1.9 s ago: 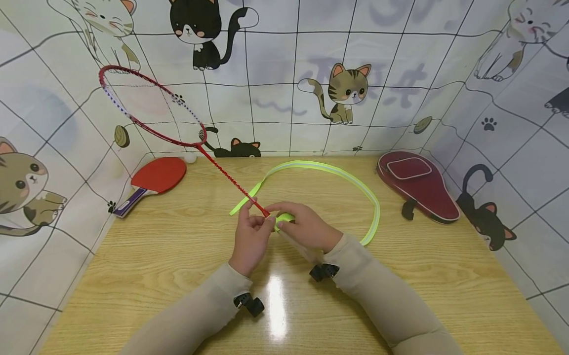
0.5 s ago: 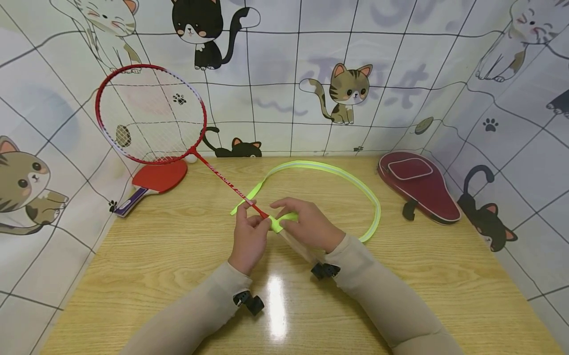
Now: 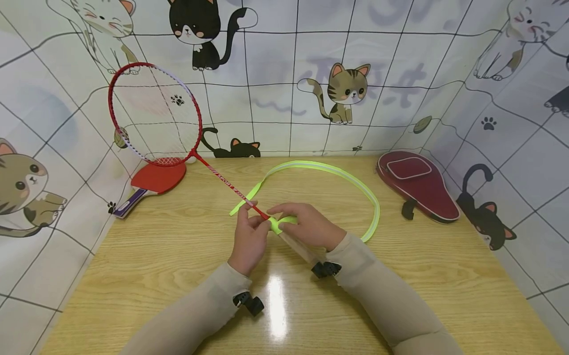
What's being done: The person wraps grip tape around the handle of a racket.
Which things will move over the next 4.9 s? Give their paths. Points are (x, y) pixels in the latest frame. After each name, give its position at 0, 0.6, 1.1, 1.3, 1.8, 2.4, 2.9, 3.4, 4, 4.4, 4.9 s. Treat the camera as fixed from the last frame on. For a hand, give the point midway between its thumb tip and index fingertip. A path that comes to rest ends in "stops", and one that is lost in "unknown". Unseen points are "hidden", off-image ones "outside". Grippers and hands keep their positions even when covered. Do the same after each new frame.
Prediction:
neon yellow-green grip tape: (348, 177) (347, 175) (346, 175) (346, 176) (344, 175) (343, 175) (342, 173) (340, 172) stops

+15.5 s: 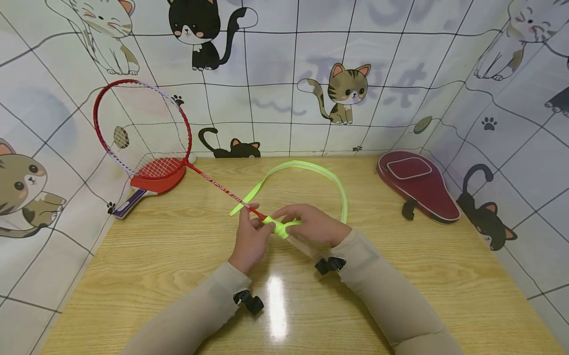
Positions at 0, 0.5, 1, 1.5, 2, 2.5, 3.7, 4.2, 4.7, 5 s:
neon yellow-green grip tape: (321, 170) (320, 169) (318, 169) (317, 168) (316, 169) (315, 168) (312, 168) stops

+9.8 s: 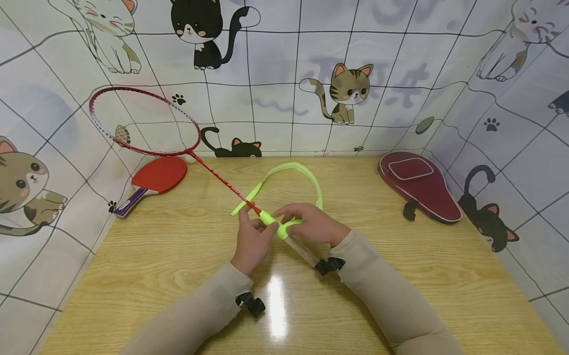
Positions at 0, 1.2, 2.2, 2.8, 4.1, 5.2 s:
red badminton racket: (195, 156) (188, 161) stops

